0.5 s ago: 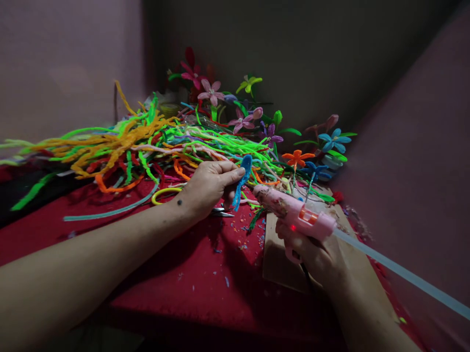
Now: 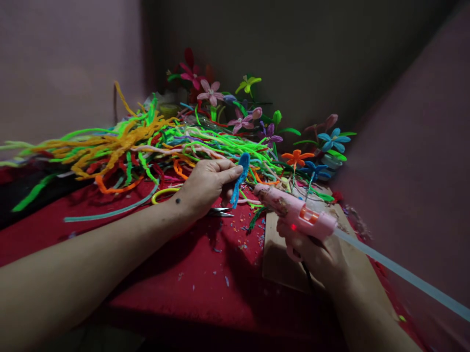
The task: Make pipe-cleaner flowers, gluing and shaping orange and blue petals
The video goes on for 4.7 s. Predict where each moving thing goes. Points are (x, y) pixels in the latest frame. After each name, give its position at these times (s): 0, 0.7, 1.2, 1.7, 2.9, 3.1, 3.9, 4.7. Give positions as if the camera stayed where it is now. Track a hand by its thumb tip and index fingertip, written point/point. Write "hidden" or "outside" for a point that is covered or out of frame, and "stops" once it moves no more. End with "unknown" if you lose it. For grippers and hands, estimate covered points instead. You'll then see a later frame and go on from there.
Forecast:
pink hot glue gun: (340, 234) (370, 247) (359, 245) hidden (373, 259) stops
blue pipe-cleaner petal: (240, 177) (241, 177) (241, 180) (242, 182) (259, 203) (257, 202) (259, 207) (262, 211)
blue pipe-cleaner petal: hidden (316, 226) (316, 226) (310, 223) (267, 214) (271, 207) (272, 212) (269, 212)
left hand: (245, 171)/(239, 185) (246, 174)/(241, 183) (247, 175)/(243, 183) (248, 178)/(240, 187) (269, 197)/(265, 210) (267, 196)/(262, 209) (269, 204)/(264, 211) (271, 208)/(265, 216)

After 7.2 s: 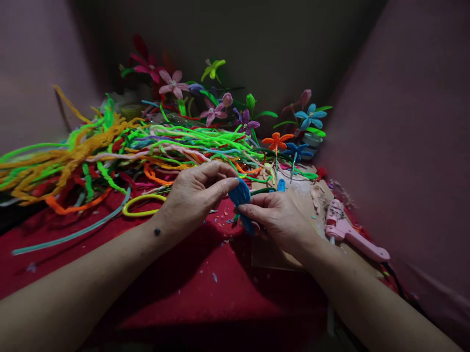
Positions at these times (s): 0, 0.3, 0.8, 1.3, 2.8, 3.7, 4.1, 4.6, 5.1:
blue pipe-cleaner petal: (237, 198) (237, 199) (237, 200) (234, 197) (238, 196) (242, 196) (239, 194) (245, 176) (204, 152)
blue pipe-cleaner petal: (244, 198) (243, 198) (242, 199) (239, 195) (243, 193) (248, 193) (246, 191) (253, 174) (209, 148)
left hand: (239, 181)/(240, 183) (238, 181)/(238, 185) (238, 186)/(237, 188) (235, 182)/(232, 185) (231, 181)/(235, 183) (233, 184)/(234, 186) (229, 180)/(230, 185) (244, 190)/(241, 188) (219, 163)/(217, 165)
right hand: (238, 208)/(245, 223) (238, 206)/(243, 222) (236, 213)/(242, 225) (243, 204)/(241, 216) (244, 206)/(246, 219) (244, 205)/(252, 223) (243, 203)/(250, 221) (249, 195)/(249, 208) (272, 178)/(271, 186)

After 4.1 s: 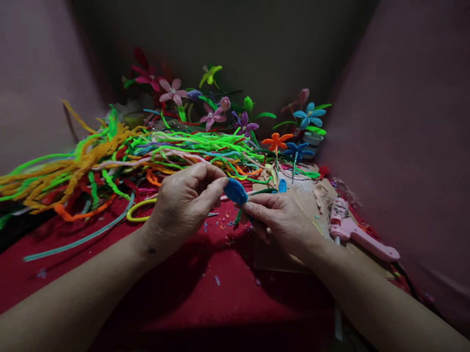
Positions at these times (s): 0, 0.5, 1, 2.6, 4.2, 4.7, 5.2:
blue pipe-cleaner petal: (234, 195) (238, 178) (197, 155) (228, 198) (234, 204) stops
blue pipe-cleaner petal: (239, 192) (243, 176) (201, 151) (233, 197) (242, 205) stops
blue pipe-cleaner petal: hidden hidden (270, 207) hidden (305, 160) (314, 153) (294, 184)
blue pipe-cleaner petal: (283, 187) (283, 187) hidden hidden hidden (282, 194) (272, 179)
left hand: (227, 182)/(228, 187) (243, 191)/(240, 190) (217, 166)/(215, 168) (228, 200)/(227, 190) unknown
right hand: (242, 204)/(249, 223) (248, 196)/(248, 209) (270, 178)/(270, 186) unknown

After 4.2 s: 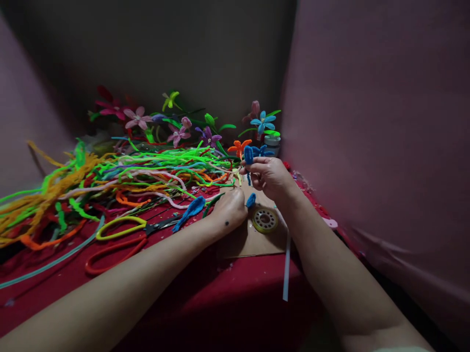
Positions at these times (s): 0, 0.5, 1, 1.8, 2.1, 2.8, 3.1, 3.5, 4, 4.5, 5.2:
pink hot glue gun: (328, 221) (328, 221) (328, 221) (328, 221) (328, 221) (328, 221) (328, 221) (328, 221) (297, 202) (276, 191) (229, 164)
blue pipe-cleaner petal: (248, 161) (253, 155) (240, 183) (244, 177) (239, 198) (231, 208) stops
blue pipe-cleaner petal: hidden (241, 194) (227, 182) (215, 189) (184, 174) (203, 210) (201, 205) (201, 204) (204, 199) (200, 199) (155, 175)
right hand: (247, 168)/(244, 165) (251, 161)/(248, 159) (229, 178)/(232, 180) (238, 172)/(243, 179) (246, 195)/(241, 195) (209, 190)/(215, 195) (216, 181)/(218, 193) (229, 178)/(226, 184) (307, 216)/(299, 203) unknown

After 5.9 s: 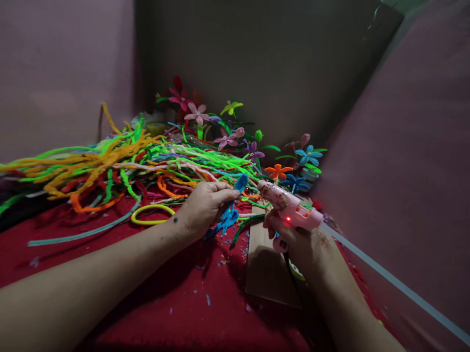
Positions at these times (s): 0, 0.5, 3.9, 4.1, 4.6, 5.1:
pink hot glue gun: (289, 207) (288, 208) hidden (284, 214) stops

